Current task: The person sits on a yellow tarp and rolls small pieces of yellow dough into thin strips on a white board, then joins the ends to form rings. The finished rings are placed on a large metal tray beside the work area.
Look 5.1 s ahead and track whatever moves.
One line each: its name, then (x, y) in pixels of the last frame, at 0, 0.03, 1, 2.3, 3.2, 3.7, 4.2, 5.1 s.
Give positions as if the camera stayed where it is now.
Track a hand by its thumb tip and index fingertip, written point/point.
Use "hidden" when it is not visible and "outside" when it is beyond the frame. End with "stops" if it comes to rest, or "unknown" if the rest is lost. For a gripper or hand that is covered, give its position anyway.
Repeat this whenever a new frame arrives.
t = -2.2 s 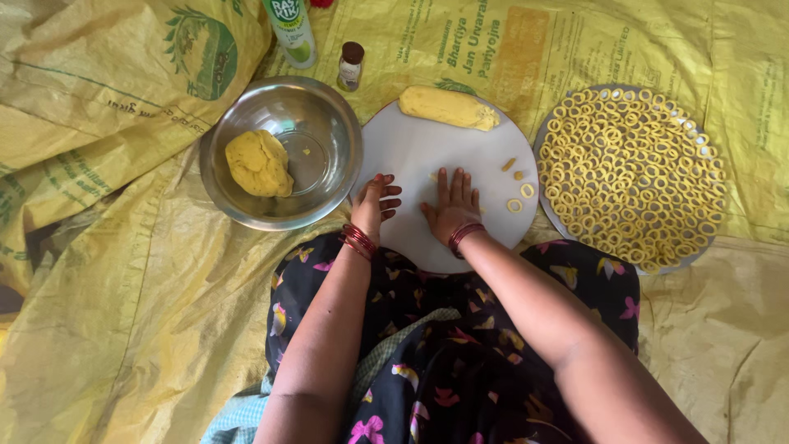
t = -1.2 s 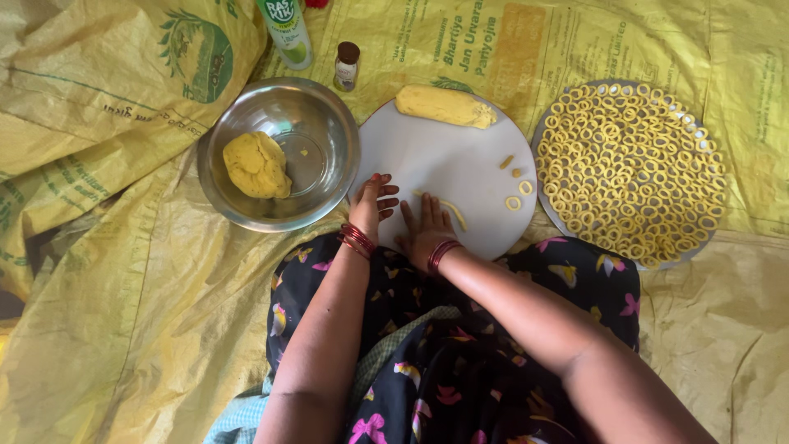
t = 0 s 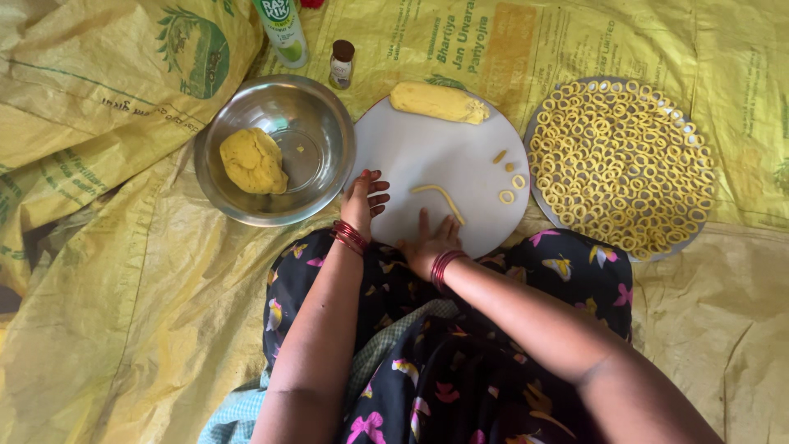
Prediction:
thin yellow dough strip / ring: (444, 194) (443, 194) (440, 197) (459, 206) (437, 214) hidden hidden (424, 208)
short tapered yellow dough strip: hidden hidden hidden (408, 184) (422, 174) (423, 152) stops
left hand: (365, 172)/(380, 175) (365, 172)/(380, 175) (366, 172)/(380, 175) (399, 189)/(397, 176) (378, 186)/(383, 185) stops
right hand: (400, 243)/(427, 208) (404, 238)/(433, 205) (445, 210)/(465, 204) (448, 191)/(446, 199) (433, 181)/(434, 177) (408, 226)/(430, 191) (429, 194)/(458, 163) (394, 242)/(425, 210)

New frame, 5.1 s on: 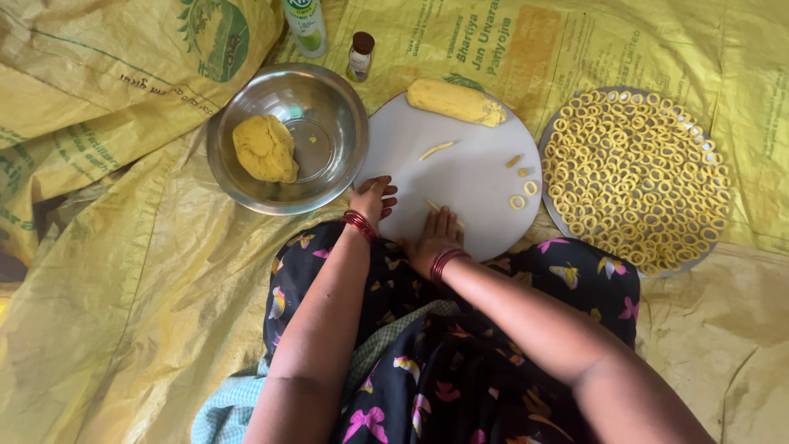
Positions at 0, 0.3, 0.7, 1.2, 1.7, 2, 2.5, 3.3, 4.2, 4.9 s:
thin yellow dough strip / ring: (435, 207) (453, 183) (437, 219) (445, 187) (439, 220) (443, 194) (443, 221) (441, 220) (445, 212) (445, 213)
right hand: (402, 239)/(436, 208) (436, 195)/(470, 165) (403, 251)/(431, 222) (432, 199)/(463, 168) (406, 255)/(434, 223) (431, 205)/(464, 179) (402, 257)/(428, 224) (403, 254)/(427, 219) (399, 244)/(420, 210) (399, 247)/(420, 214)

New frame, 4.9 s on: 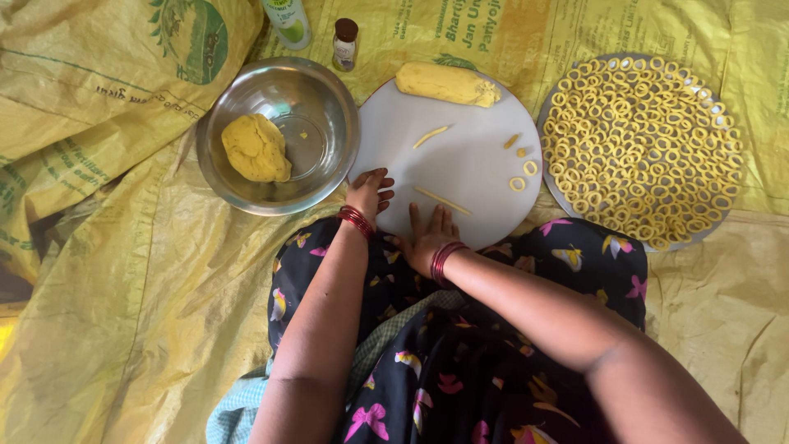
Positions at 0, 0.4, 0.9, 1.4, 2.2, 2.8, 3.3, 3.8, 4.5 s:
thin yellow dough strip / ring: (441, 200) (444, 191) (441, 200) (445, 193) (445, 199) (462, 197) (447, 200) (432, 203) (421, 173)
right hand: (397, 238)/(417, 202) (417, 197)/(439, 158) (395, 234)/(409, 196) (399, 221)/(411, 184) (390, 228)/(401, 191) (403, 206)/(423, 166) (416, 187)/(434, 153) (380, 236)/(399, 199) (405, 206)/(426, 170)

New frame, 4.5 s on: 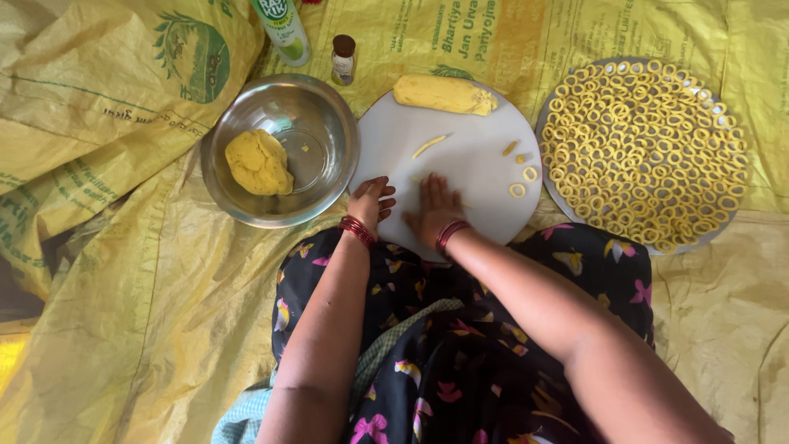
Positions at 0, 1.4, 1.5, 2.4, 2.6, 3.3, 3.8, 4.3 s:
thin yellow dough strip / ring: (419, 181) (431, 214) (430, 209) (425, 175) (430, 189) (427, 188) (429, 210) (417, 176)
right hand: (404, 214)/(424, 178) (393, 246)/(408, 211) (401, 225)/(418, 190) (421, 202)/(443, 165) (412, 225)/(429, 190) (421, 216)/(445, 181) (400, 256)/(411, 218) (411, 209)/(425, 171)

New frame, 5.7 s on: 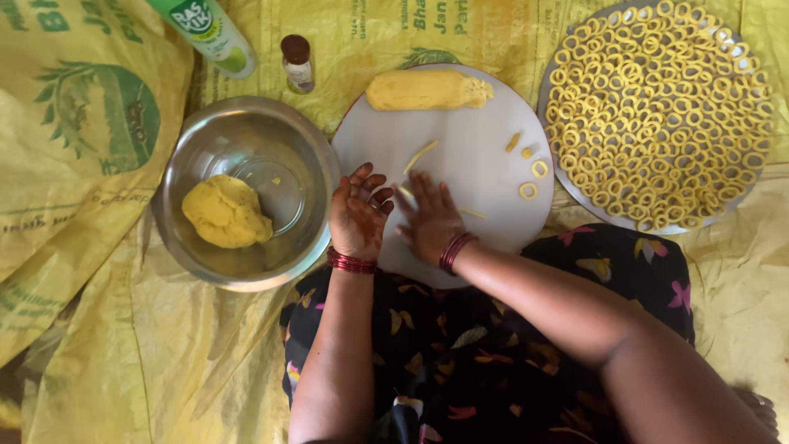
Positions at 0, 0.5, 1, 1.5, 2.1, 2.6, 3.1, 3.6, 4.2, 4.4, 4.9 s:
thin yellow dough strip / ring: (438, 202) (457, 209) (430, 222) (432, 224) (434, 221) (430, 236) (418, 216) (431, 215) (421, 216) (417, 217) (411, 210)
left hand: (342, 179)/(368, 169) (340, 180)/(367, 160) (401, 193)/(397, 183) (405, 219)/(407, 214) (426, 220)/(424, 214) (427, 220)/(428, 216) (402, 211)/(406, 202) (419, 218)/(422, 214) (404, 211)/(413, 207) (396, 205)/(407, 208) (404, 211)/(411, 207)
right hand: (399, 230)/(397, 191) (395, 231)/(395, 193) (474, 180)/(466, 168) (456, 204)/(447, 190) (444, 234)/(431, 210) (449, 211)/(442, 202) (439, 225)/(428, 216) (445, 215)/(437, 202) (442, 238)/(420, 220) (453, 221)/(442, 190) (453, 211)/(437, 198)

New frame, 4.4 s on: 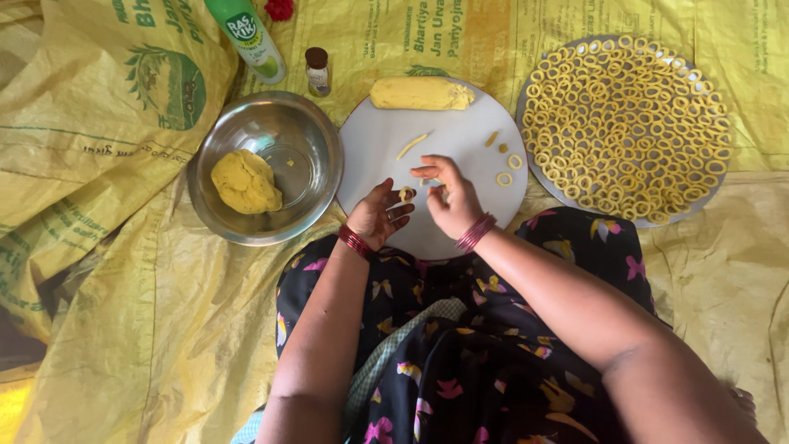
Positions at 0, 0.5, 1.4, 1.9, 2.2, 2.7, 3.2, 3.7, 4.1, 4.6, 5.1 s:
thin yellow dough strip / ring: (406, 195) (401, 187) (389, 194) (389, 176) (390, 176) (406, 191) (420, 201) (484, 158) (521, 185) stops
left hand: (387, 182)/(398, 188) (393, 186)/(402, 187) (378, 179)/(397, 185) (381, 186)/(390, 181) (382, 185)/(390, 179) (409, 202)/(405, 193) (385, 179)/(388, 182) (377, 186)/(383, 191) (378, 191)/(384, 194) (382, 192)/(386, 193) (391, 193)/(393, 193)
right hand: (432, 193)/(422, 163) (437, 192)/(423, 180) (436, 198)/(421, 189) (436, 198)/(421, 189) (437, 198)/(421, 189) (435, 188)/(423, 182) (429, 182)/(419, 187) (483, 159)/(484, 141) (521, 187)/(518, 179) (503, 168)/(501, 163) (441, 187)/(443, 181)

